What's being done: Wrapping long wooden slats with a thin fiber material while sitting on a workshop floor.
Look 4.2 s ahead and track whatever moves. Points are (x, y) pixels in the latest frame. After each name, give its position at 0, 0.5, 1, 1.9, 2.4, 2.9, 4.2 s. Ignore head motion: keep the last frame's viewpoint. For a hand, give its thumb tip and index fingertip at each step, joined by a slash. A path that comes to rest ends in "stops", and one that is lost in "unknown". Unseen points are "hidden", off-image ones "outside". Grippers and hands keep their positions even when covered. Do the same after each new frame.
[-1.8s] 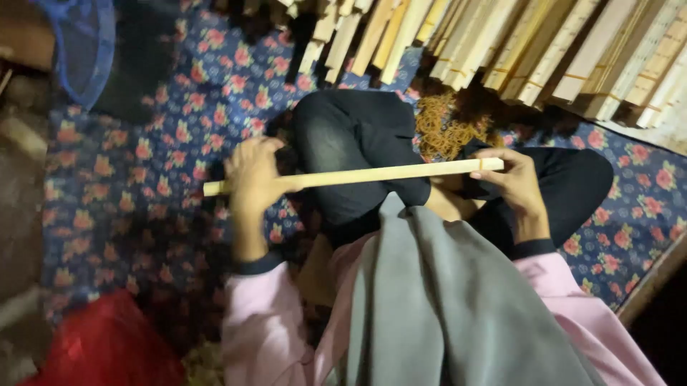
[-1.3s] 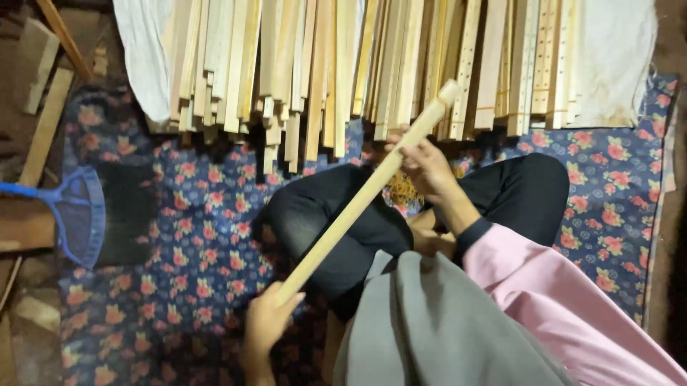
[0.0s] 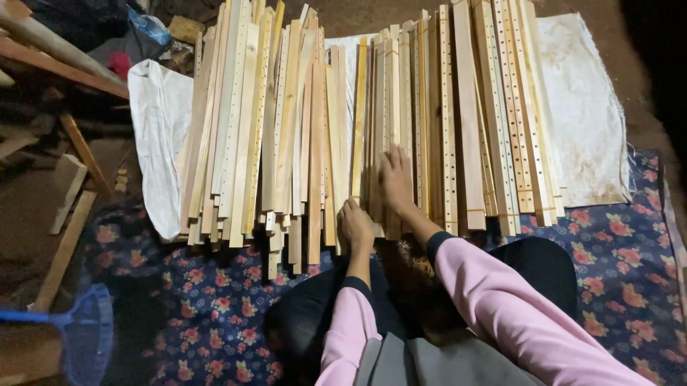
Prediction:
tan wooden slat bundle: (336, 155) (336, 155) (346, 147) (355, 234) (350, 226) (354, 227) (394, 334)
left hand: (362, 215)/(349, 198) (358, 223)/(357, 207) (353, 229)/(342, 224) (366, 233)/(361, 227) (359, 247)/(363, 241) (371, 258)/(371, 261) outside/(335, 355)
right hand: (386, 177)/(380, 152) (361, 187)/(364, 183) (336, 223)/(352, 194) (365, 247)/(365, 244) (322, 230)/(321, 227) (332, 239)/(334, 223) (387, 227)/(381, 208)

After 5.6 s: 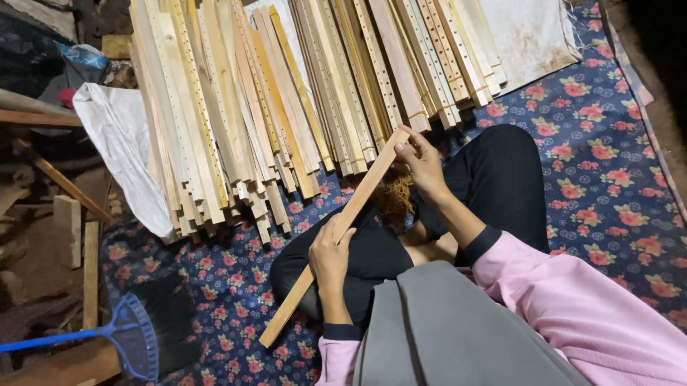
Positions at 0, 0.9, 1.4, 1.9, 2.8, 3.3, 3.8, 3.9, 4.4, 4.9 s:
tan wooden slat bundle: (336, 234) (338, 238) (334, 240) (335, 245) stops
thin brown rubber band: hidden hidden hidden hidden (395, 185) (388, 192) (405, 162) (401, 167) (390, 188) (401, 180)
left hand: (356, 232)/(339, 217) (362, 233)/(343, 215) (378, 178)/(379, 184) (386, 187)/(385, 194) (376, 186)/(377, 188) (377, 187)/(380, 188) (382, 188)/(383, 192) (383, 190)/(384, 194) (375, 190)/(377, 192) (385, 194)/(384, 195)
right hand: (397, 145)/(403, 126) (401, 151)/(407, 133) (419, 148)/(404, 147) (392, 190)/(392, 193) (393, 188)/(394, 182) (405, 171)/(402, 177) (418, 153)/(415, 136) (410, 168)/(401, 146) (402, 228)/(417, 226) (427, 187)/(418, 165)

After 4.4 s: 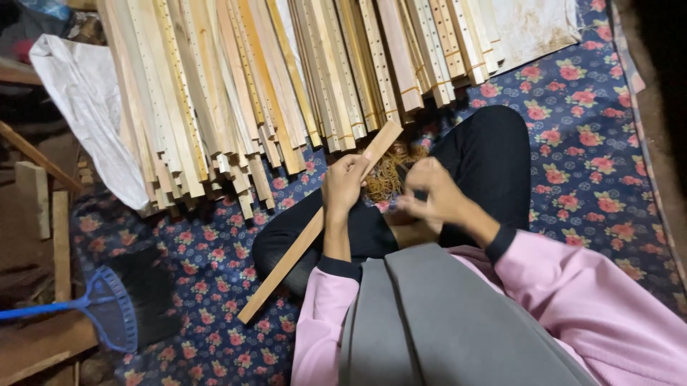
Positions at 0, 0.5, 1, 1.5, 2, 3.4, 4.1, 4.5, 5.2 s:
tan wooden slat bundle: (319, 222) (322, 222) (327, 230) (327, 234) (327, 236) (313, 149) (320, 216) (319, 223) (322, 238)
thin brown rubber band: (386, 161) (395, 151) (404, 163) (410, 172) (414, 174) (288, 268) (242, 312) (237, 313) (225, 302)
left hand: (369, 162)/(371, 164) (379, 166)/(377, 167) (387, 179)/(386, 180) (393, 186)/(394, 188) (392, 190)/(394, 193) (320, 167)/(305, 138) (333, 226)/(322, 201) (376, 177)/(359, 158) (408, 187)/(386, 187)
right hand: (398, 203)/(413, 201) (423, 159)/(414, 136) (429, 142)/(420, 131) (411, 186)/(406, 168) (415, 192)/(405, 169) (351, 155)/(347, 143) (393, 129)/(398, 110) (401, 133)/(400, 122) (415, 143)/(408, 147)

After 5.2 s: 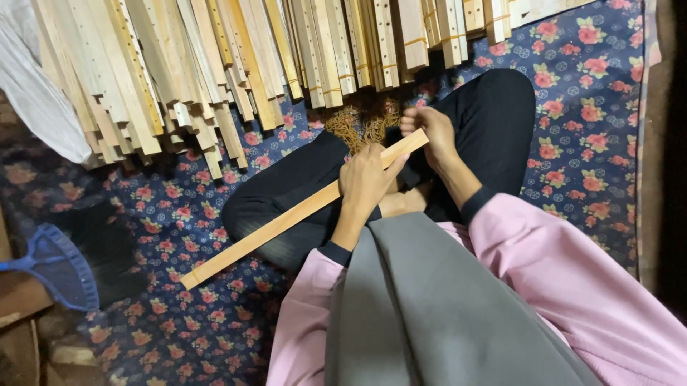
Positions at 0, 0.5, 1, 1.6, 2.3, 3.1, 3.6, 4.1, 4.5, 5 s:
thin brown rubber band: (194, 278) (203, 276) (203, 280) (213, 287) (211, 292) (210, 300) (214, 299) (210, 297) (199, 293) (194, 284)
thin brown rubber band: hidden hidden (401, 110) (386, 148) (383, 149) (394, 126) (377, 134) (385, 134) (389, 142) (401, 159)
left hand: (406, 160)/(380, 157) (399, 158)/(375, 155) (389, 161)/(373, 152) (379, 152)/(365, 146) (374, 155)/(365, 144) (380, 155)/(359, 149) (376, 150)/(361, 141) (372, 151)/(368, 126) (378, 169)/(376, 141) (390, 182)/(377, 164)
right hand: (416, 107)/(407, 111) (387, 110)/(386, 107) (399, 113)/(395, 106) (379, 146)/(382, 143) (387, 138)/(390, 144) (412, 124)/(412, 93) (401, 164)/(395, 168) (435, 147)/(416, 114) (421, 124)/(408, 117) (405, 169)/(395, 152)

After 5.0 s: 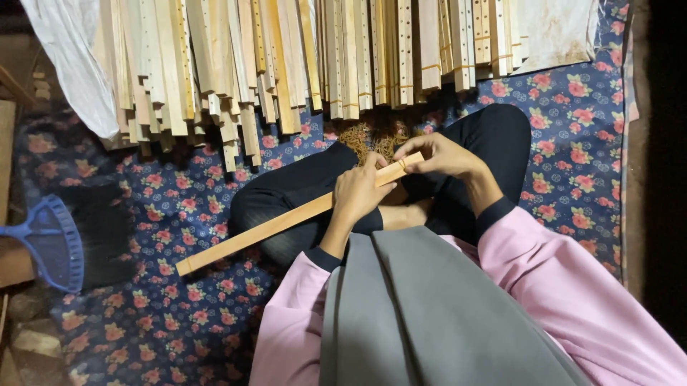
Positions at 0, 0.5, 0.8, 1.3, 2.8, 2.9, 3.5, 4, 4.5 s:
tan wooden slat bundle: (301, 213) (292, 216) (282, 218) (248, 177) outside outside outside stops
thin brown rubber band: (189, 265) (185, 262) (178, 250) (137, 168) hidden hidden hidden hidden hidden
left hand: (390, 187)/(380, 169) (392, 192)/(380, 171) (393, 197)/(382, 176) (377, 189)/(382, 179) (327, 79)/(312, 64) (331, 88)/(316, 72) (329, 91)/(318, 71) (313, 103)/(302, 92) (297, 95)/(287, 92)
right hand: (406, 175)/(398, 160) (406, 173)/(402, 161) (403, 210)/(407, 185) (396, 202)/(395, 197) (359, 80)/(371, 53) (360, 81)/(372, 54) (359, 83)/(372, 55) (305, 77)/(304, 69) (301, 59)/(300, 48)

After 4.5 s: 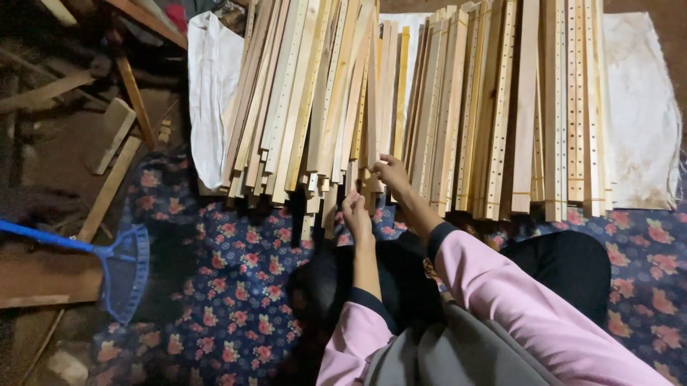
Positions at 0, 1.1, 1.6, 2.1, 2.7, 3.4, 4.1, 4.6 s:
yellow and pale wooden slat pair: (374, 107) (345, 169) (356, 169) (394, 171) (387, 185) (420, 235) (393, 290) (394, 295)
left hand: (364, 195)/(355, 190) (363, 220)/(362, 213) (367, 219)/(360, 207) (385, 223)/(376, 213) (399, 227)/(392, 214) (355, 295)/(353, 277) (373, 297)/(375, 272) (405, 286)/(397, 266)
right hand: (375, 168)/(376, 159) (362, 203)/(364, 204) (380, 187)/(382, 183) (397, 245)/(397, 228) (396, 263)/(399, 260) (430, 203)/(429, 191) (476, 233)/(503, 216) (470, 239)/(482, 220)

